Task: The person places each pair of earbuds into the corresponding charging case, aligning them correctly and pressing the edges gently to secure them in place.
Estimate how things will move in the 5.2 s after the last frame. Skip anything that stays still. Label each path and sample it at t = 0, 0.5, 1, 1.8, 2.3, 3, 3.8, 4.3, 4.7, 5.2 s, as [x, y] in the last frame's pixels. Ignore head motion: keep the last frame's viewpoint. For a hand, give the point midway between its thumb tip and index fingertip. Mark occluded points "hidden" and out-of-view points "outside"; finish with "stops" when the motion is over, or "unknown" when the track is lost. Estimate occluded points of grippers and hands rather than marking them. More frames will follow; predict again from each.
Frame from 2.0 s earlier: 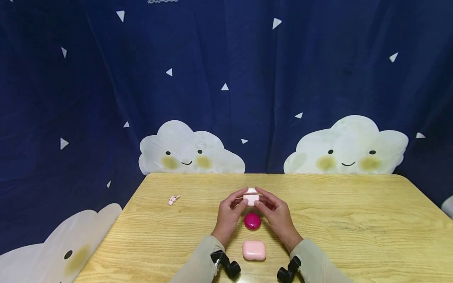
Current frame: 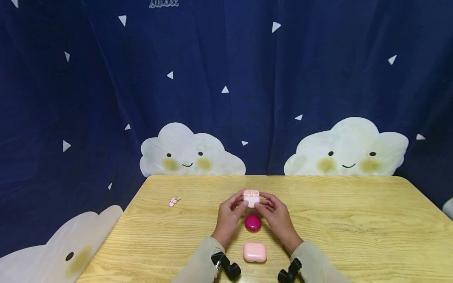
left hand: [248, 196] [248, 196] [248, 196] [249, 196] [236, 190] [185, 190] [173, 200] [175, 201] [180, 200] [179, 197]

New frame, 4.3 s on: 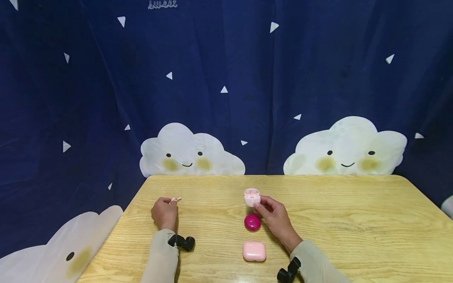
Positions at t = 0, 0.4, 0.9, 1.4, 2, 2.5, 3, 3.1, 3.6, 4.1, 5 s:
pale pink earbud: [172, 200] [176, 200] [177, 196] [176, 189] [179, 188] [190, 186] [210, 185] [215, 183] [234, 185] [245, 189] [250, 192]
left hand: [174, 201] [179, 200] [179, 197] [178, 189] [183, 186] [191, 185] [211, 185] [216, 184] [235, 185] [246, 189] [249, 192]

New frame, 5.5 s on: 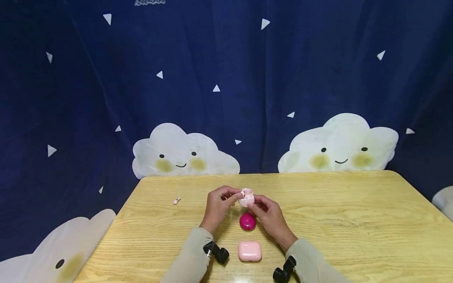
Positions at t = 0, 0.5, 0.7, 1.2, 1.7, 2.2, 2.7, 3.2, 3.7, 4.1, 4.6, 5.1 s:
left hand: [243, 193] [242, 193] [242, 193] [242, 194] [242, 194] [242, 194] [239, 193] [225, 190] [211, 188] [200, 189] [186, 193] [175, 198]

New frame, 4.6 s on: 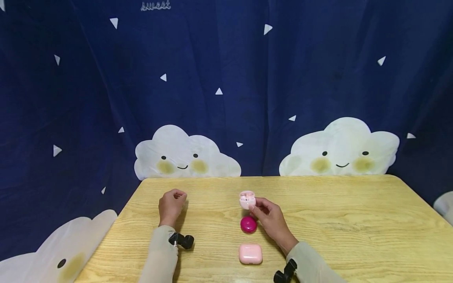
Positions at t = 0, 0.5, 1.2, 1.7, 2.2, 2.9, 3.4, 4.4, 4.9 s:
pale pink earbud: [178, 202] [178, 202] [179, 201] [179, 201] [178, 201] [181, 201] [185, 197] [192, 189] [200, 184]
left hand: [187, 194] [177, 199] [179, 203] [179, 203] [179, 204] [180, 202] [184, 197] [194, 186] [201, 182]

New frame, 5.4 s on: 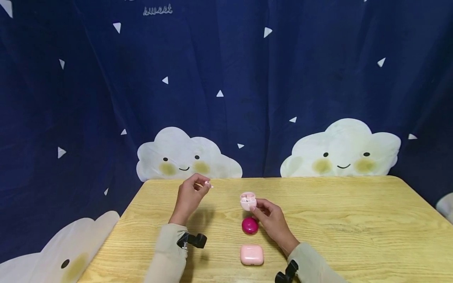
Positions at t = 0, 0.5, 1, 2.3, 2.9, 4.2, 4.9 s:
pale pink earbud: [208, 184] [222, 188] [229, 191] [243, 197] [243, 198] [247, 201] [248, 202]
left hand: [212, 183] [225, 187] [232, 191] [245, 196] [244, 198] stops

